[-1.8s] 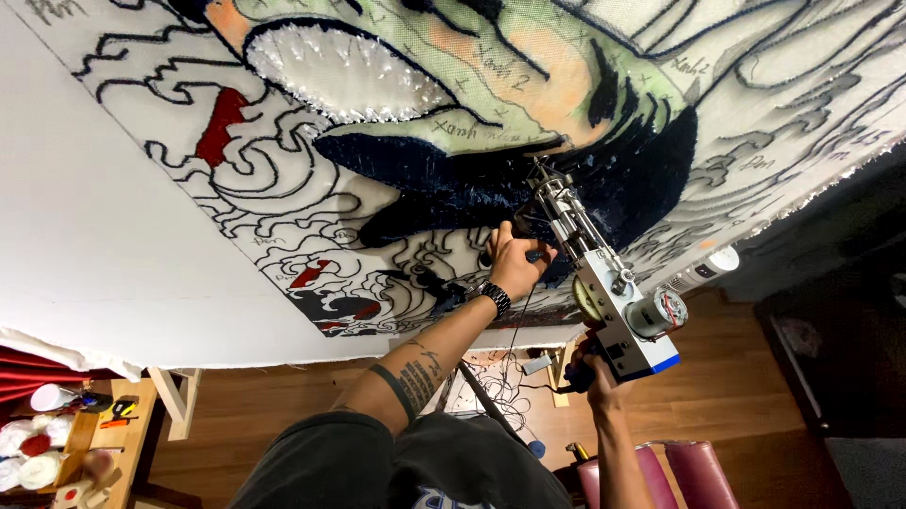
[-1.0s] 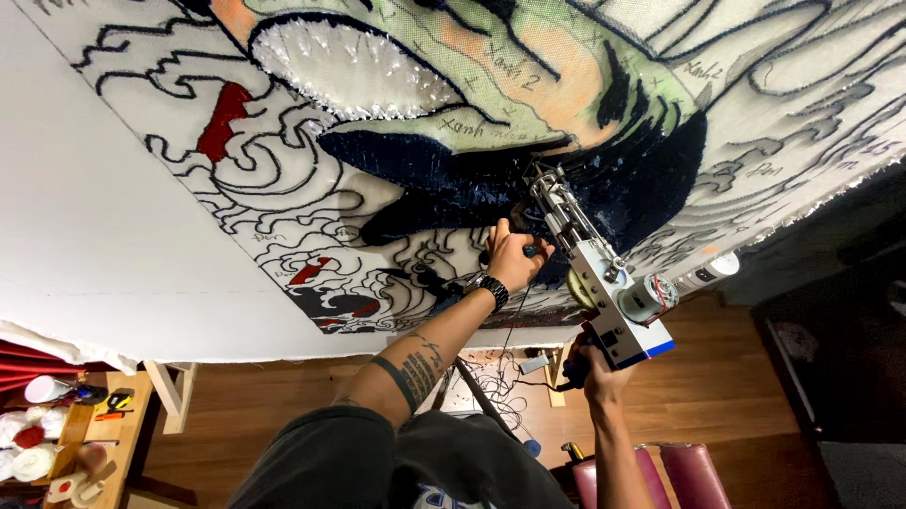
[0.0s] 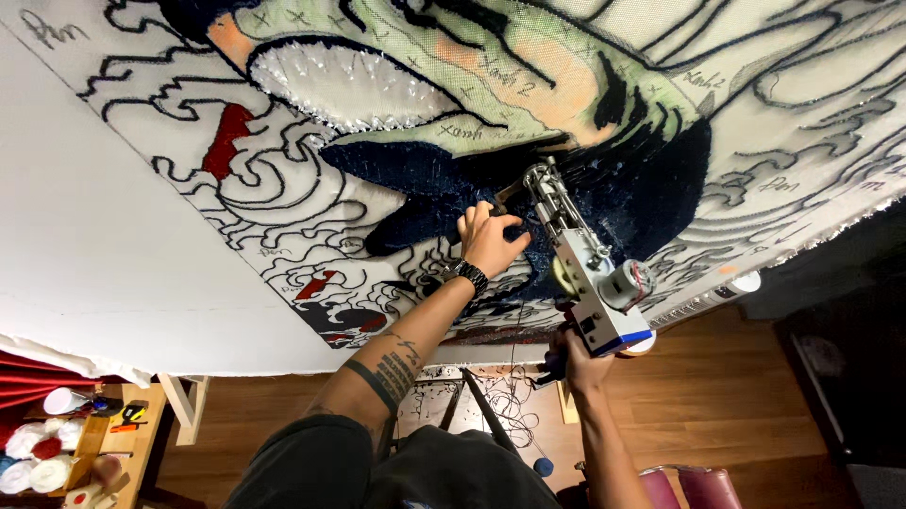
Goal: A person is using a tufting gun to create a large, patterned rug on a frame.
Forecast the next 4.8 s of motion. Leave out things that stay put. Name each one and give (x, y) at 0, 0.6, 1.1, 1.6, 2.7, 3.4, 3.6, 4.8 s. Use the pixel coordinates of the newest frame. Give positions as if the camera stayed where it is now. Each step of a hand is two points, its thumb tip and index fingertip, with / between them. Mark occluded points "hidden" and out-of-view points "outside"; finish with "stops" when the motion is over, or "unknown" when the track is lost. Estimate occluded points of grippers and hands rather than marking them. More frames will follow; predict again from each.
silver and blue tufting gun: (586, 266) (580, 262) (593, 270) (623, 308) (612, 299) (584, 273) (558, 273) (570, 270)
left hand: (529, 237)/(517, 226) (533, 240)/(514, 211) (543, 250)/(535, 237) (569, 268)/(564, 268) (559, 269)/(552, 269) (546, 252)/(539, 238) (522, 244)/(515, 230) (526, 239)/(511, 214)
right hand: (547, 327)/(557, 332) (549, 332)/(554, 337) (562, 333)/(567, 339) (584, 370)/(590, 378) (584, 371)/(593, 368) (572, 342)/(574, 349) (568, 346)/(578, 333) (541, 330)/(555, 333)

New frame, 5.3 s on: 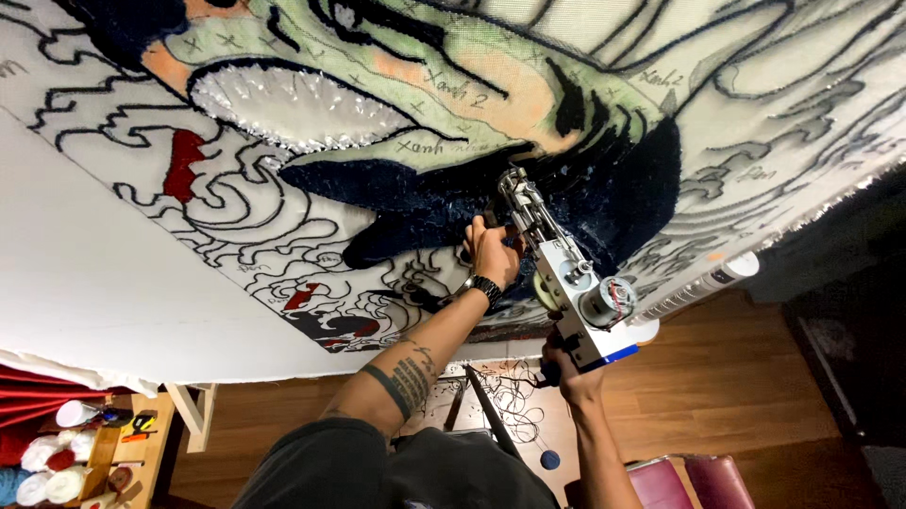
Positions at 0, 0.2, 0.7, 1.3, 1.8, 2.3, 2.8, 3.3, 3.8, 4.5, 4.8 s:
silver and blue tufting gun: (569, 277) (587, 290) (611, 310) (596, 304) (608, 315) (608, 323) (611, 319) (618, 315) (609, 299) (598, 293) (595, 290)
left hand: (515, 242)/(495, 234) (534, 256)/(527, 256) (552, 272)/(542, 276) (539, 280)/(527, 280) (487, 234)/(489, 231) (498, 194)/(507, 193) (496, 194)/(507, 191) (513, 253)/(515, 253) (512, 246)/(496, 272) (506, 239)/(490, 266) (504, 236)/(489, 261)
right hand: (534, 342)/(542, 350) (552, 358)/(558, 368) (585, 398)/(588, 398) (572, 393)/(571, 380) (577, 391)/(588, 384) (595, 408)/(589, 400) (609, 410)/(598, 376) (615, 408)/(607, 377) (596, 386)/(594, 366) (586, 378)/(583, 358) (581, 374)/(577, 355)

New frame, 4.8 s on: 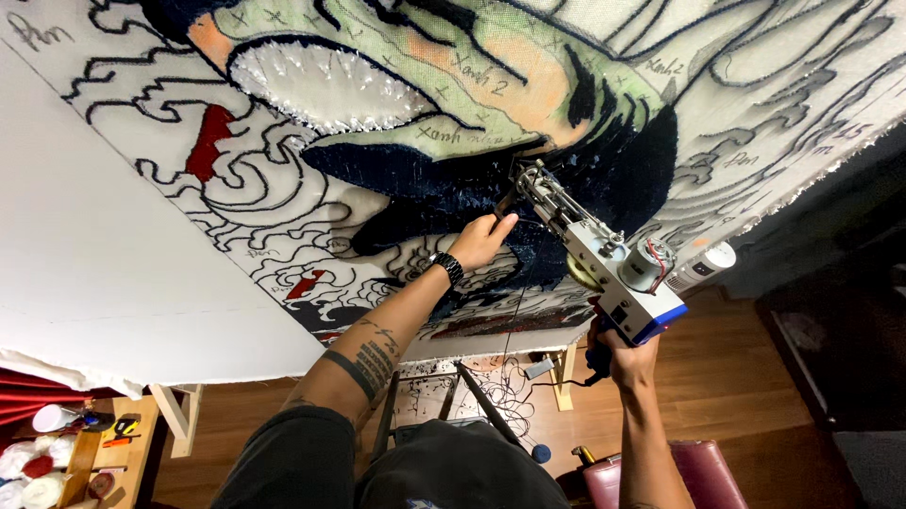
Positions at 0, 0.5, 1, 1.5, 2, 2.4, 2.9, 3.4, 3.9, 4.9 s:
silver and blue tufting gun: (602, 263) (559, 250) (571, 248) (565, 249) (571, 272) (569, 274) (562, 272) (559, 272) (550, 255) (560, 246)
left hand: (513, 217)/(497, 242) (498, 199)/(480, 216) (491, 198)/(481, 200) (493, 211)/(483, 200) (534, 233)/(501, 216) (526, 232)/(502, 220) (527, 238)/(519, 233) (527, 246)/(528, 241) (506, 226)/(501, 217) (506, 210)/(493, 194)
right hand: (593, 338)/(589, 320) (566, 318)/(581, 305) (544, 307)/(546, 306) (547, 315)/(551, 316) (558, 339)/(570, 336) (562, 345)/(572, 336) (561, 346)/(574, 342) (560, 340)/(578, 345) (546, 317)/(557, 321) (537, 312)/(536, 328)

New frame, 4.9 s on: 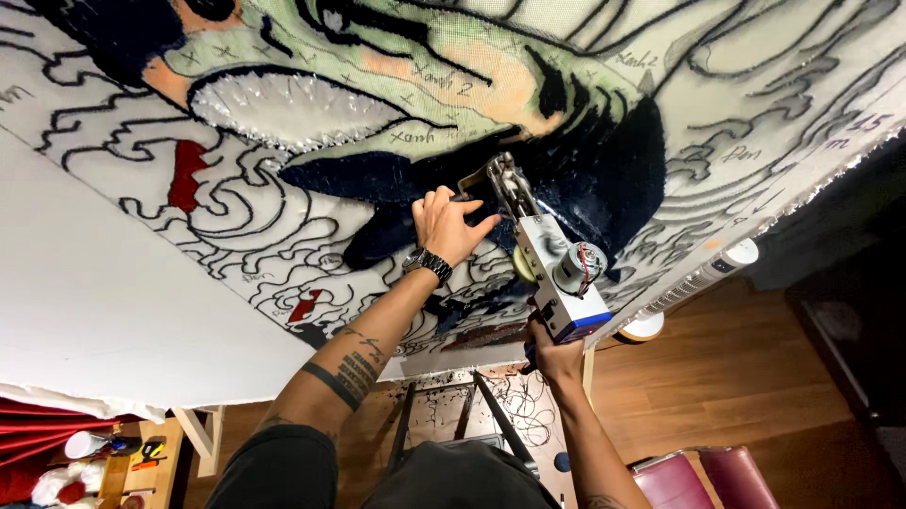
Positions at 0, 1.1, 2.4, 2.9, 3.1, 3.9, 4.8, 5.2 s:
silver and blue tufting gun: (549, 253) (594, 294) (579, 298) (581, 288) (580, 285) (565, 268) (559, 264) (532, 265)
left hand: (493, 220)/(480, 204) (537, 260)/(529, 259) (516, 275)/(501, 265) (512, 258)/(498, 255) (512, 258)/(497, 256) (506, 244)/(490, 242) (505, 242)/(486, 237) (492, 235)/(478, 228)
right hand: (529, 323)/(529, 340) (580, 373)/(582, 368) (560, 374)/(565, 378) (559, 364)/(561, 355) (557, 363)/(559, 346) (545, 348)/(542, 341) (532, 334)/(531, 311) (522, 332)/(529, 325)

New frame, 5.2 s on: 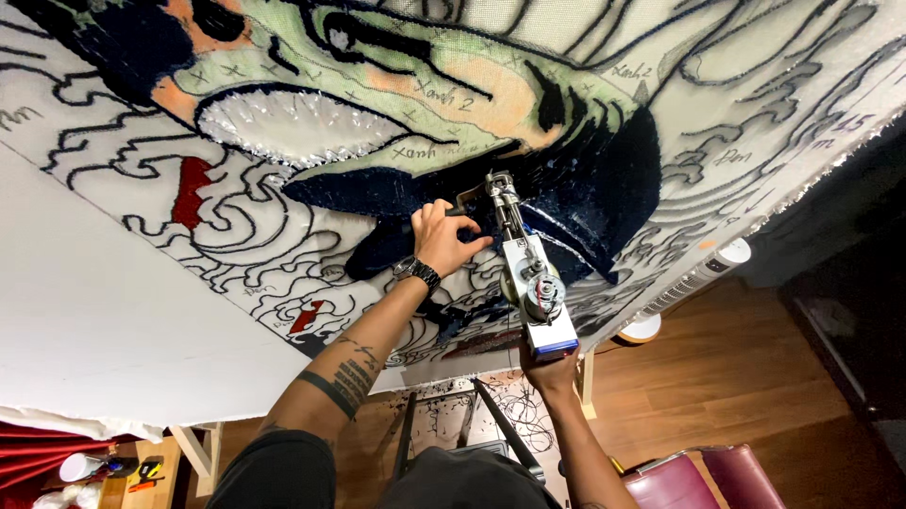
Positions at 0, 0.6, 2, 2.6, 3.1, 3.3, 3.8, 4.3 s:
silver and blue tufting gun: (528, 270) (529, 269) (575, 294) (602, 321) (606, 329) stops
left hand: (488, 241)/(474, 235) (484, 238)/(472, 218) (535, 275)/(523, 266) (546, 291)/(544, 288) (555, 296)/(552, 293) (555, 297)/(545, 298) (544, 309)/(534, 304) (546, 310)/(538, 307)
right hand: (521, 337)/(527, 330) (526, 335)/(529, 334) (554, 372)/(559, 372) (579, 403)/(578, 378) (599, 408)/(599, 405) (593, 413)/(590, 395) (593, 426)/(590, 392) (597, 424)/(596, 402)

